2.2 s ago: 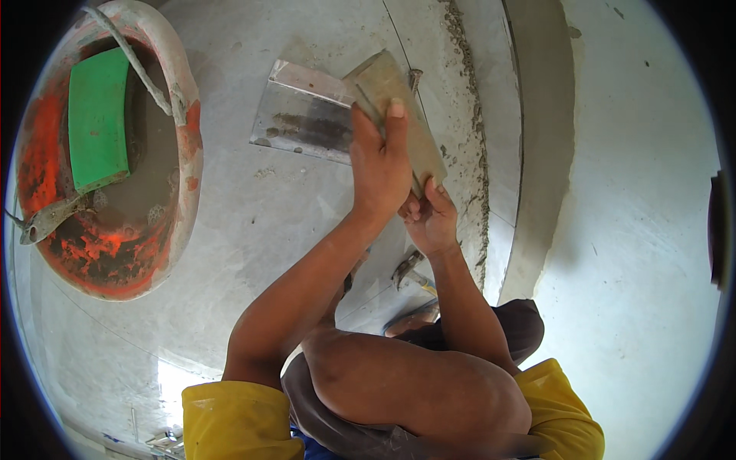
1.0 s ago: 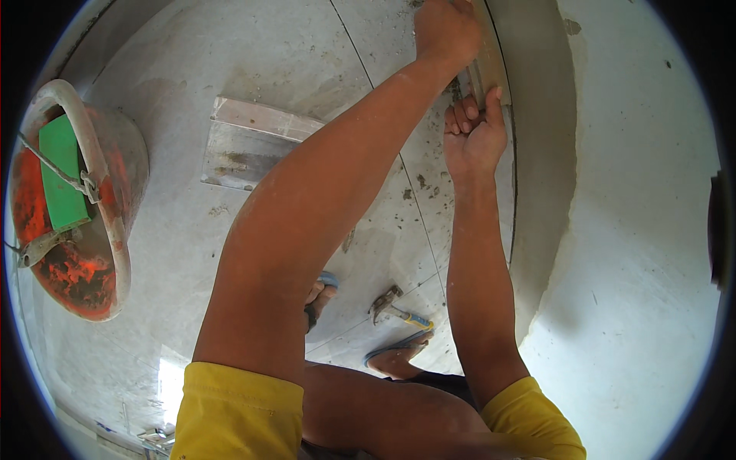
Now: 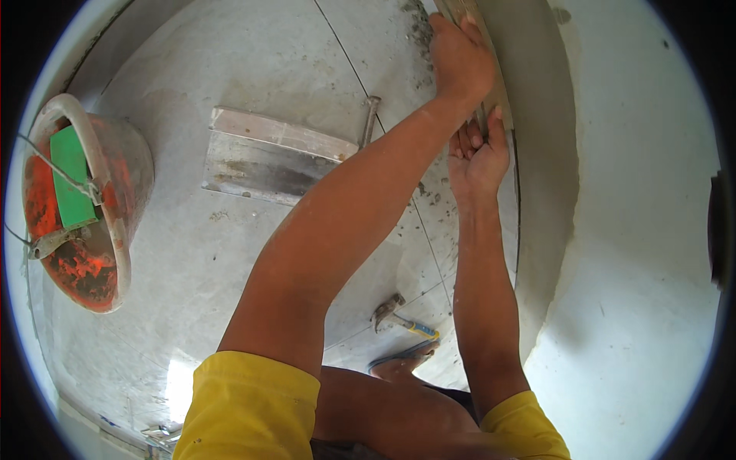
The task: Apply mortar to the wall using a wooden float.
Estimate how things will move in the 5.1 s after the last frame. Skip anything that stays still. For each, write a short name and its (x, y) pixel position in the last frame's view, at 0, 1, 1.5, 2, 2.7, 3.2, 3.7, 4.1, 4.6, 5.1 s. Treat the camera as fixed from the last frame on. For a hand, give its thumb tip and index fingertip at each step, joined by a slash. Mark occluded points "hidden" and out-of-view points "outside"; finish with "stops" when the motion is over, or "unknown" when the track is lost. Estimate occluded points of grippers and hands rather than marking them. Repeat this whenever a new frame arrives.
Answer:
wooden float: (483, 60) (465, 78) (475, 47) (476, 50) (505, 197) (462, 227) (472, 231) (468, 218) (493, 220) (494, 224)
left hand: (471, 18)/(456, 28) (453, 44)/(443, 61) (457, 2)/(447, 22) outside/(439, 9) (507, 177)/(492, 180) (460, 211)/(450, 213) (471, 217)/(463, 210) (470, 197)/(461, 197) (489, 195)/(483, 192) (495, 199)/(491, 195)
right hand: (498, 107)/(483, 114) (489, 138)/(471, 139) (498, 100)/(478, 102) (495, 87)/(471, 92) (511, 235)/(499, 239) (469, 266)/(453, 271) (476, 268)/(461, 264) (484, 256)/(466, 253) (500, 254)/(488, 248) (502, 253)/(490, 248)

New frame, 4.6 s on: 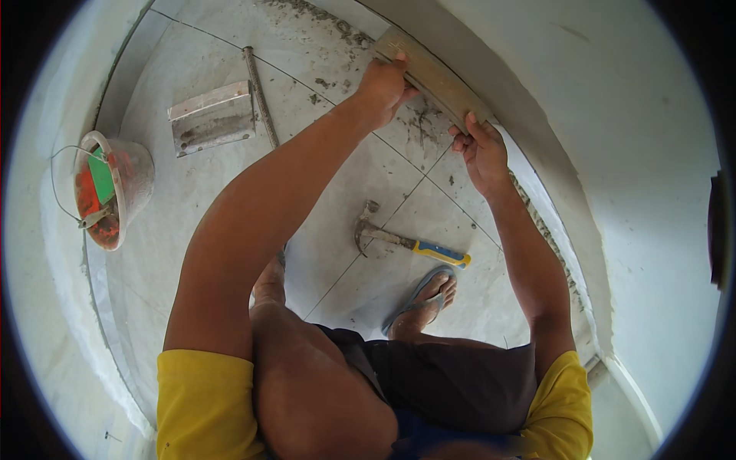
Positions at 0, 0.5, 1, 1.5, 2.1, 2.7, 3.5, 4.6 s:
wooden float: (434, 78) (434, 80) (434, 82) (435, 84) (428, 82) (420, 74) (416, 69) (478, 133)
left hand: (401, 53)/(409, 60) (404, 51)/(411, 55) (400, 50)/(410, 55) (403, 52)/(411, 57) (397, 48)/(397, 47) (388, 44)/(387, 43) (380, 32)/(380, 32) (452, 100)/(452, 100)
right hand: (471, 112)/(458, 116) (473, 110)/(459, 114) (470, 111)/(457, 115) (472, 114)/(460, 118) (465, 109)/(452, 113) (458, 104)/(446, 107) (452, 94)/(439, 97) (506, 159)/(497, 163)

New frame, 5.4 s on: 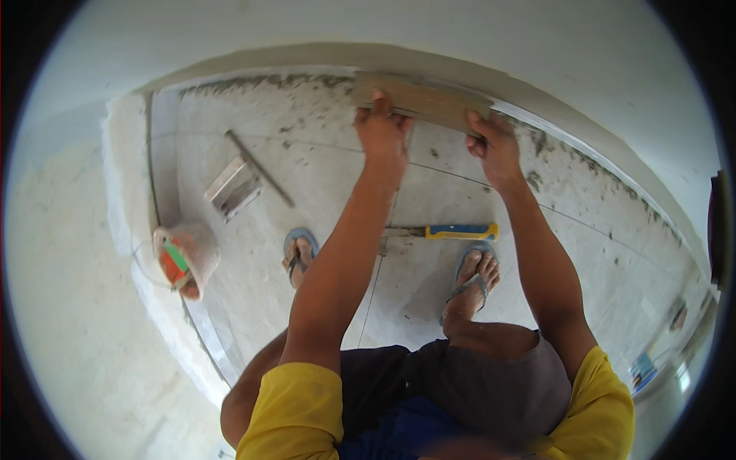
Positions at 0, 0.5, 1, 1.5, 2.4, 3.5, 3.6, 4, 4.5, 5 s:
wooden float: (423, 102) (355, 148) (255, 204) (253, 243) (253, 292) (238, 282) (231, 282) (226, 278) (416, 118) (445, 98)
orange mortar bucket: (185, 259) (185, 259) (202, 254) (224, 268) (234, 262) stops
left hand: (376, 91)/(380, 89) (189, 245)/(201, 235) (210, 269)/(210, 257) (244, 260)/(248, 245) (236, 283)/(253, 269) (238, 286)/(241, 272) (230, 289)/(233, 274) (219, 292)/(224, 275) (363, 117)/(369, 114) (386, 91)/(389, 86)
right hand: (472, 112)/(468, 122) (399, 147)/(399, 157) (280, 190)/(285, 189) (202, 283)/(204, 273) (249, 287)/(258, 279) (250, 298)/(251, 290) (243, 299)/(241, 289) (206, 281)/(207, 258) (473, 115)/(465, 116) (501, 105)/(491, 109)

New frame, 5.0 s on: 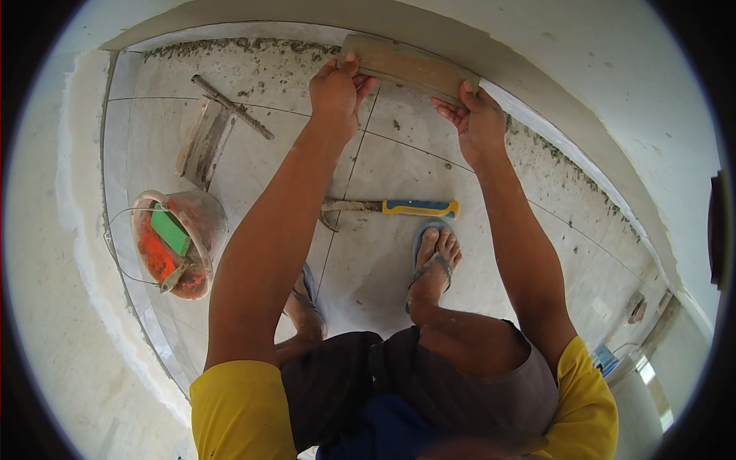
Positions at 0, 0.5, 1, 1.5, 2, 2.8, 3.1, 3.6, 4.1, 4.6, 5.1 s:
wooden float: (409, 69) (412, 69) (415, 68) (373, 58) (393, 66) (403, 67) (433, 79) (468, 92) (384, 62) (401, 66) (517, 121)
left hand: (351, 57)/(353, 55) (351, 52)/(353, 49) (356, 51)/(357, 49) (311, 47)/(317, 44) (332, 44)/(337, 49) (347, 43)/(352, 50) (382, 54)/(385, 59) (414, 66)/(418, 69) (323, 46)/(328, 42) (344, 45)/(347, 45) (492, 97)/(490, 105)
right hand: (466, 80)/(455, 84) (465, 79)/(454, 81) (469, 80)/(459, 81) (424, 63)/(417, 64) (450, 73)/(439, 75) (461, 79)/(449, 80) (489, 93)/(479, 89) (515, 108)/(506, 102) (435, 69)/(427, 69) (459, 76)/(448, 76) (562, 145)/(553, 139)

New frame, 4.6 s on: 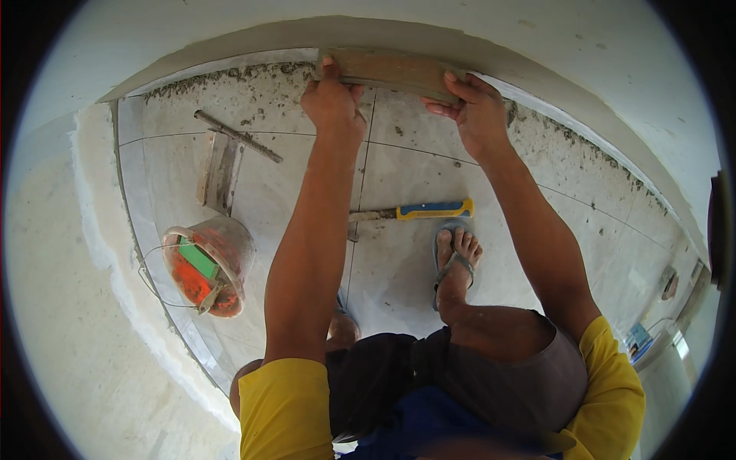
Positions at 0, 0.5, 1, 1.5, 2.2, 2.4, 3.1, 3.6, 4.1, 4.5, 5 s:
wooden float: (391, 71) (522, 107) (449, 102) (386, 69) (467, 89) (505, 99) (392, 83) (388, 70) (394, 70) (396, 72) (516, 110)
left hand: (329, 60)/(333, 58) (492, 87)/(491, 96) (394, 86)/(397, 85) (314, 59)/(326, 53) (408, 60)/(414, 63) (454, 68)/(460, 75) (330, 80)/(338, 73) (320, 61)/(329, 55) (324, 59)/(334, 51) (327, 60)/(335, 55) (466, 83)/(465, 79)
right hand: (451, 72)/(441, 72) (574, 127)/(565, 120) (507, 106)/(495, 106) (441, 69)/(432, 70) (523, 98)/(514, 97) (556, 115)/(547, 111) (447, 83)/(440, 84) (447, 72)/(439, 73) (441, 72)/(428, 77) (449, 73)/(436, 77) (559, 120)/(544, 118)

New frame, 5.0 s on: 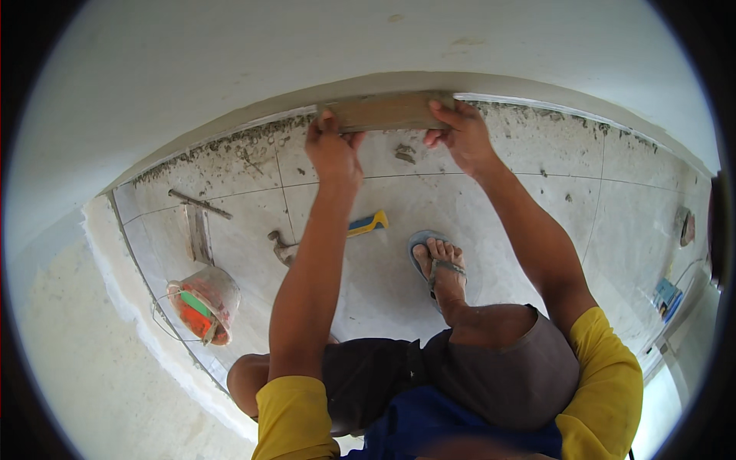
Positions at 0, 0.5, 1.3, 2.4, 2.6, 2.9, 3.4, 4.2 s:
wooden float: (386, 113) (466, 111) (462, 109) (525, 112) (548, 117) (474, 110) (369, 111) (478, 109)
left hand: (326, 113)/(332, 107) (415, 103)/(420, 103) (409, 104)/(411, 101) (490, 102)/(486, 101) (516, 104)/(514, 105) (420, 101)/(421, 102) (312, 110)/(316, 106) (431, 98)/(431, 103)
right hand: (434, 101)/(426, 105) (515, 104)/(509, 111) (508, 105)/(499, 111) (564, 109)/(556, 110) (583, 114)/(576, 117) (512, 105)/(506, 105) (418, 98)/(414, 102) (525, 102)/(515, 109)

